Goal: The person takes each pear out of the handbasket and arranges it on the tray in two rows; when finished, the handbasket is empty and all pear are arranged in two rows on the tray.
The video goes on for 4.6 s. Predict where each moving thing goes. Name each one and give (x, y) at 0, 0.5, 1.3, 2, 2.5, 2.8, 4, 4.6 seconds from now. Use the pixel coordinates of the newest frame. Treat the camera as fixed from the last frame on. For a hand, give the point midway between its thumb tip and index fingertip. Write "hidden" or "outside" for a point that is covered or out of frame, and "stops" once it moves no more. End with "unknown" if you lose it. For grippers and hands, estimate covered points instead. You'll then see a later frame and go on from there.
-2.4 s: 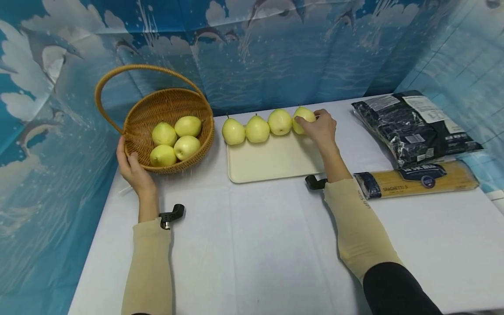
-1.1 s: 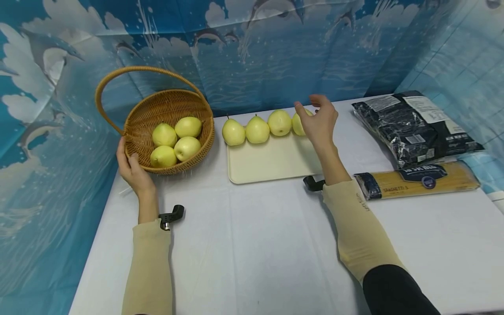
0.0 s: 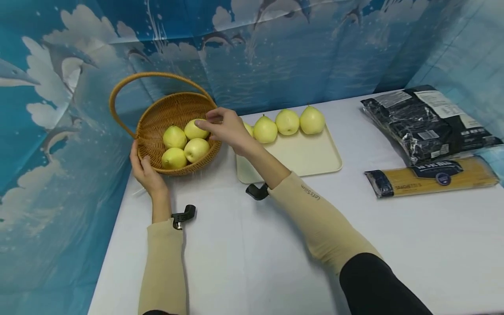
yellow-green pear: (196, 150) (196, 150) (195, 154) (192, 152) (192, 140) (204, 140) (245, 158) (246, 160)
right hand: (208, 120) (198, 123) (198, 144) (193, 148) (199, 134) (210, 132) (254, 150) (253, 155)

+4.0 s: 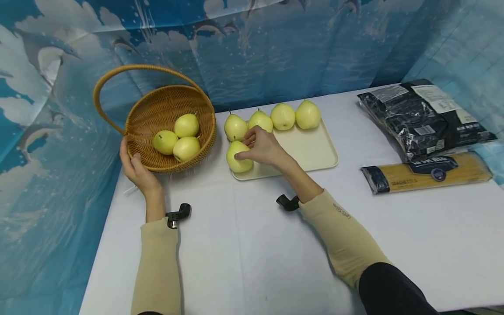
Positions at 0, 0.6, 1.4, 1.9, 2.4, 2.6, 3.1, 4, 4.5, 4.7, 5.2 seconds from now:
right hand: (248, 146) (248, 151) (253, 144) (244, 129) (216, 120) (199, 128) (188, 125) (189, 143) (191, 142) (191, 144) (184, 144)

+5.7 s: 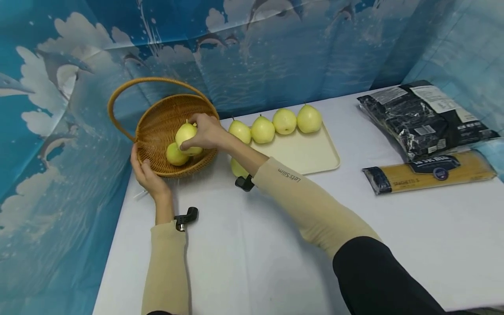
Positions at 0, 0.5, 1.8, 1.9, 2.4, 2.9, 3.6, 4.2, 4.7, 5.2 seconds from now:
yellow-green pear: (188, 139) (202, 139) (265, 154) stops
right hand: (193, 133) (206, 134) (272, 149) (272, 151) (272, 151) (272, 135) (220, 138) (188, 131) (181, 142) (178, 148)

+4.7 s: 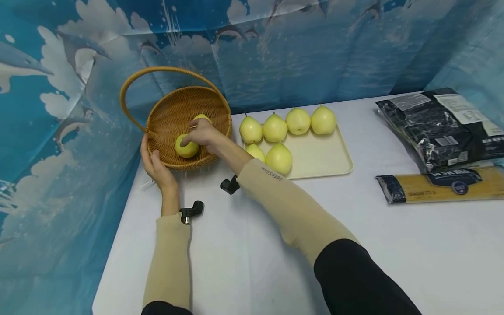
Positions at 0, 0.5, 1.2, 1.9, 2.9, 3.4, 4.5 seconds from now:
yellow-green pear: (187, 146) (183, 146) (180, 152) (176, 143) (213, 136) (271, 135) (309, 156)
right hand: (193, 135) (189, 140) (189, 151) (183, 138) (220, 132) (277, 134) (314, 150)

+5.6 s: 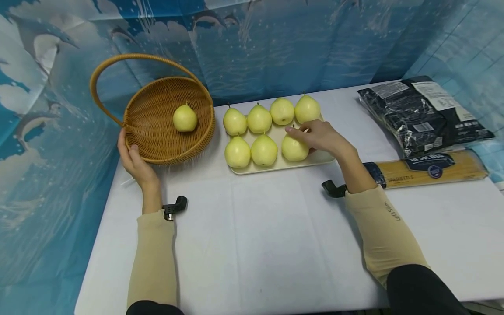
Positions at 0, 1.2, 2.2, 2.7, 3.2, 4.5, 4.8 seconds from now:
yellow-green pear: (185, 119) (185, 119) (185, 119) (185, 119) (184, 120) (181, 127) (179, 129)
right hand: (299, 132) (304, 127) (237, 106) (195, 108) (193, 102) (185, 123) (182, 123)

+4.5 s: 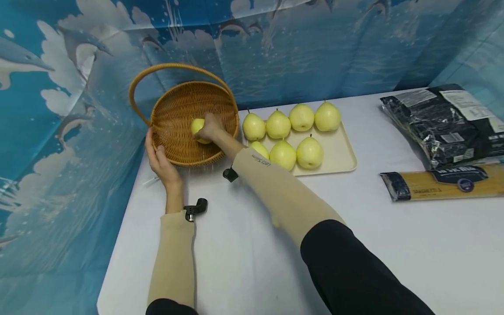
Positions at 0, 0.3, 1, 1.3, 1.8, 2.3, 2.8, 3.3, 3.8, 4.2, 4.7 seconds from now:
yellow-green pear: (202, 130) (200, 132) (186, 133) (191, 145) (221, 151) (263, 144) (320, 129) (347, 131) (339, 152) stops
right hand: (206, 127) (203, 127) (189, 129) (195, 139) (225, 146) (271, 138) (329, 121) (354, 123) (344, 141) (346, 140) (345, 146)

